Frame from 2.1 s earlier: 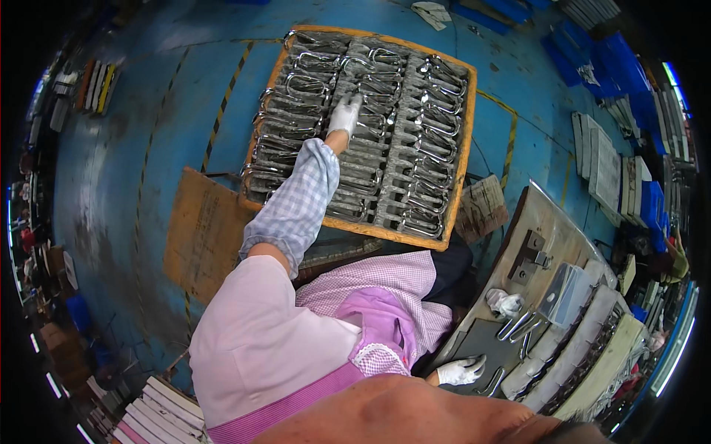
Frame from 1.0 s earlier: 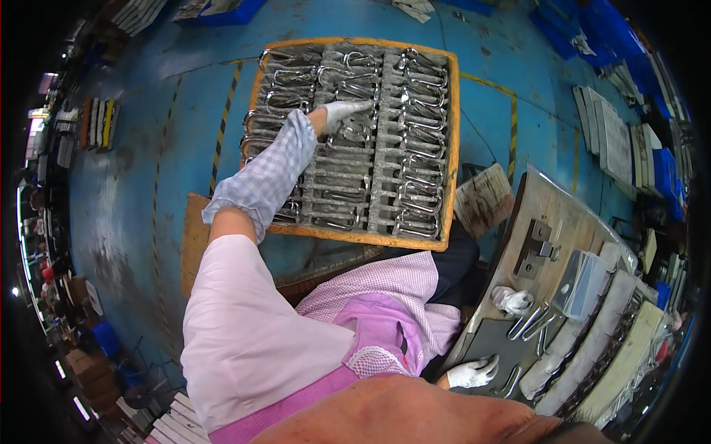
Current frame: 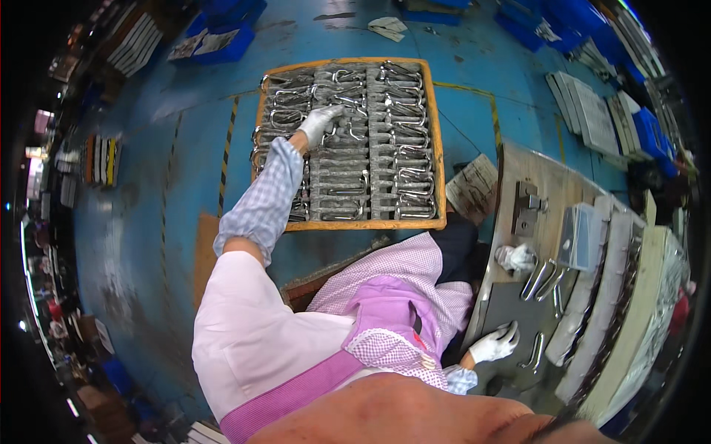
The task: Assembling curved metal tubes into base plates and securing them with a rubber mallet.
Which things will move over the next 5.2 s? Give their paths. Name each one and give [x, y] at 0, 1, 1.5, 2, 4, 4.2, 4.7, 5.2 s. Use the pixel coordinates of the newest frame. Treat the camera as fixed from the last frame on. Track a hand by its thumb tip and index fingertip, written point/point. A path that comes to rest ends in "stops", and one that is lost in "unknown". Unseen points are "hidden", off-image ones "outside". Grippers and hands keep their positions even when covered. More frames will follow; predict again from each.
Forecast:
black rubber mallet: hidden [496, 401] [496, 401] [496, 401] [496, 401] [496, 401] [496, 401] [475, 409]
bunch of curved chrome tubes: [347, 120] [510, 335] [531, 327] hidden hidden hidden hidden hidden
curved chrome tube: hidden hidden hidden [505, 363] [463, 321] [455, 320] [487, 308] [507, 315]
left hand: [343, 108]/[349, 117] [535, 339]/[522, 338] [554, 343]/[546, 331] [549, 325]/[550, 322] [470, 314]/[478, 316] [464, 317]/[473, 314] [483, 312]/[486, 299] [497, 319]/[485, 313]
right hand: [509, 329]/[517, 325] [517, 368]/[521, 326] [520, 351]/[524, 348] [505, 364]/[503, 365] [479, 336]/[496, 329] [478, 338]/[496, 328] [486, 383]/[506, 379] [468, 407]/[471, 410]

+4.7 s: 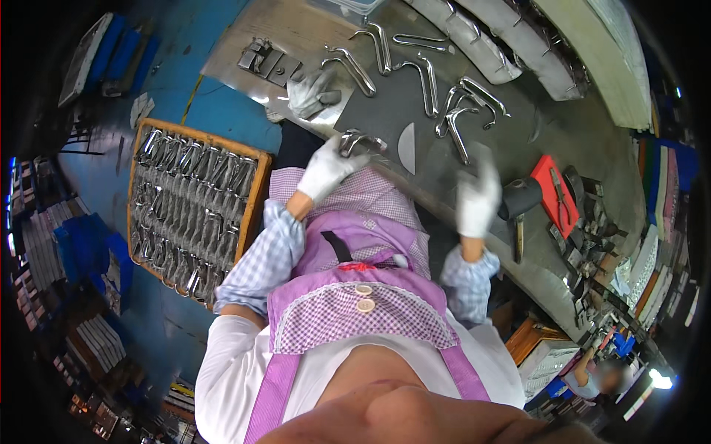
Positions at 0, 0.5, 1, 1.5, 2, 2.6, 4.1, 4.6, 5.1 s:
black rubber mallet: [520, 206] [519, 199] [455, 190] [511, 184] [511, 184] [511, 184] [511, 184] [502, 155] [504, 179]
half-moon metal plate: [408, 148] [408, 148] [408, 148] [406, 137] [376, 166] [394, 133] stops
curved chrome tube: [360, 142] [381, 119] [375, 144] [374, 160] [359, 187] [265, 191] hidden hidden hidden
curved chrome tube: hidden hidden hidden [493, 147] [493, 147] [493, 147] [432, 173] [364, 128] [369, 151]
left hand: [357, 152]/[350, 138] [373, 138]/[367, 146] [360, 152]/[363, 147] [368, 162]/[367, 162] [358, 162]/[367, 164] [253, 183]/[265, 188] [452, 163]/[454, 166] [360, 134]/[362, 136] [370, 154]/[366, 151]
right hand: [472, 181]/[484, 154] [507, 206]/[517, 204] [468, 195]/[469, 185] [398, 152]/[416, 130] [374, 182]/[379, 144] [426, 140]/[431, 118] [467, 203]/[478, 184] [486, 171]/[483, 168] [503, 191]/[514, 181]

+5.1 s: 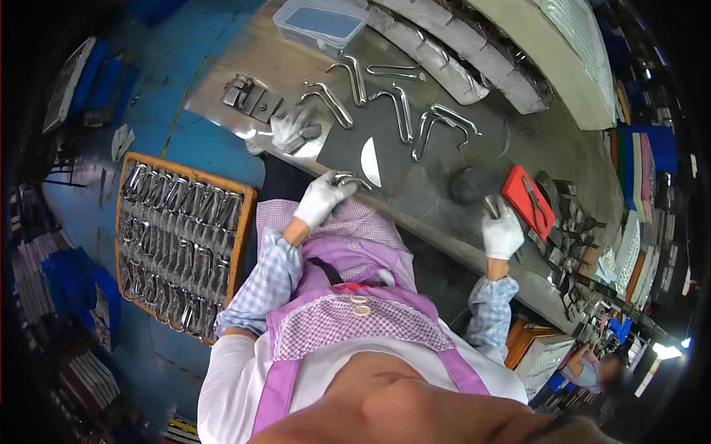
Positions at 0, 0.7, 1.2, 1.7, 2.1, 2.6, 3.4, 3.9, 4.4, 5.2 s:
half-moon metal plate: [370, 162] [350, 190] [367, 176] [382, 164] stops
curved chrome tube: [350, 181] [337, 211] [332, 198] [153, 250] hidden hidden hidden hidden hidden hidden
curved chrome tube: hidden hidden hidden hidden hidden hidden hidden [336, 175] [426, 168] [402, 176]
curved chrome tube: hidden hidden hidden hidden hidden hidden hidden [325, 201] [356, 160] [456, 164]
left hand: [351, 183]/[347, 180] [336, 187]/[341, 199] [331, 183]/[336, 185] [166, 244]/[160, 242] [171, 250]/[165, 244] [142, 209]/[145, 220] [127, 231]/[126, 234] [309, 180]/[310, 184] [384, 146]/[376, 144] [367, 180]/[365, 171]
right hand: [478, 203]/[487, 192] [352, 205]/[352, 172] [373, 180]/[376, 158] [399, 164]/[401, 151] [407, 163]/[408, 151] [412, 163]/[413, 150] [398, 167]/[396, 152] [355, 162]/[331, 168] [438, 181]/[433, 161] [389, 198]/[391, 193]

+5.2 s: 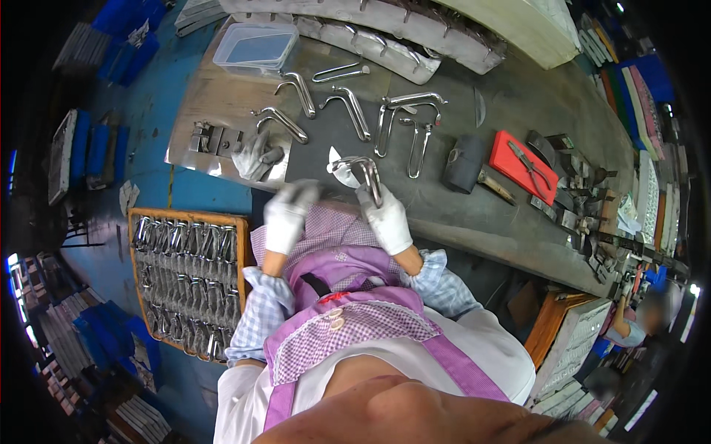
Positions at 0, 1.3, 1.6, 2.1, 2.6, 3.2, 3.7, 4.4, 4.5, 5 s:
black rubber mallet: [470, 169] [470, 187] [467, 184] [467, 184] [467, 184] [467, 184] [467, 184] [467, 184] [467, 184] [423, 166]
half-moon metal plate: [340, 168] [340, 168] [333, 164] [314, 205] [309, 212] [332, 168] stops
curved chrome tube: [364, 175] [327, 192] [322, 197] [311, 224] [311, 230] [161, 291] hidden hidden hidden hidden
curved chrome tube: [301, 92] [301, 92] [301, 92] [301, 92] [301, 92] [301, 92] [301, 92] [314, 164] [321, 169] [314, 178]
left hand: [322, 190]/[321, 181] [332, 200]/[330, 197] [325, 202]/[328, 202] [304, 210]/[313, 206] [302, 211]/[311, 217] [164, 289]/[162, 289] [176, 294]/[172, 291] [304, 165]/[305, 153] [303, 169]/[309, 160] [310, 187]/[308, 181]
right hand: [355, 200]/[359, 195] [481, 201]/[486, 199] [343, 174]/[346, 151] [322, 220]/[315, 188] [312, 229]/[301, 195] [352, 159]/[352, 144] [328, 142]/[322, 127] [346, 192]/[346, 178] [396, 191]/[400, 177] [414, 181]/[413, 185]

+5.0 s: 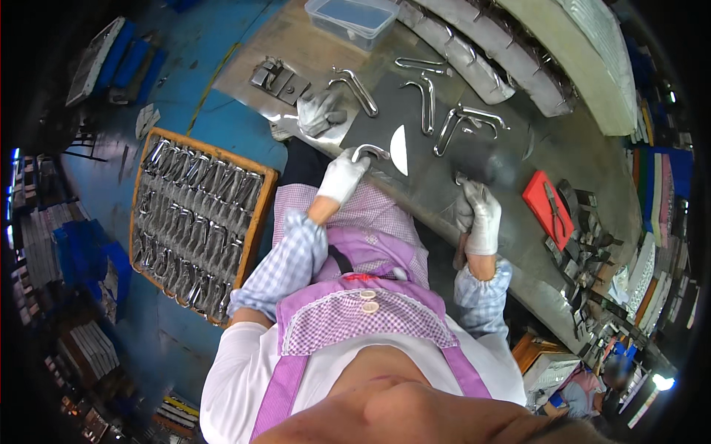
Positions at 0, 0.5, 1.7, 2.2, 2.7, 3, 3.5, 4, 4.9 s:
black rubber mallet: [483, 178] [492, 221] [498, 206] [502, 204] [482, 201] [507, 208] stops
half-moon metal plate: [399, 150] [399, 150] [372, 180] [415, 171] [415, 171] [415, 171] [400, 195] [370, 192] [425, 155]
curved chrome tube: [369, 153] [372, 168] [356, 199] [382, 159] [385, 169] [394, 189] [370, 203] [353, 212] hidden
left hand: [367, 159]/[363, 153] [372, 172]/[370, 170] [350, 170]/[353, 189] [370, 167]/[361, 162] [378, 169]/[362, 169] [390, 198]/[380, 187] [367, 186]/[379, 190] [351, 191]/[357, 201] [171, 211]/[169, 205]
right hand: [472, 188]/[467, 191] [497, 225]/[503, 218] [374, 192]/[376, 162] [491, 217]/[503, 216] [458, 208]/[472, 194] [454, 193]/[469, 181] [395, 202]/[403, 174] [372, 203]/[374, 171] [434, 157]/[436, 143]

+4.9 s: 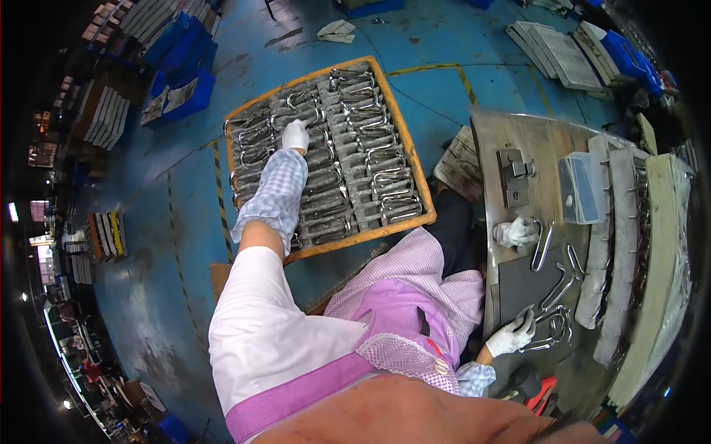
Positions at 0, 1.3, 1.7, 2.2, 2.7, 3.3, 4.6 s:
bunch of curved chrome tubes: hidden hidden [263, 85] [505, 307] [566, 372] [569, 372] [570, 364]
curved chrome tube: hidden hidden hidden hidden [532, 297] [524, 284] [523, 273]
left hand: [309, 129]/[312, 122] [300, 93]/[300, 99] [270, 72]/[272, 71] [511, 297]/[517, 295] [549, 315]/[550, 306] [516, 297]/[526, 306] [501, 312]/[500, 302]
right hand: [524, 320]/[533, 313] [524, 324]/[533, 318] [526, 323]/[534, 317] [520, 320]/[516, 278] [563, 381]/[571, 368] [564, 372]/[574, 375] [505, 368]/[514, 360]

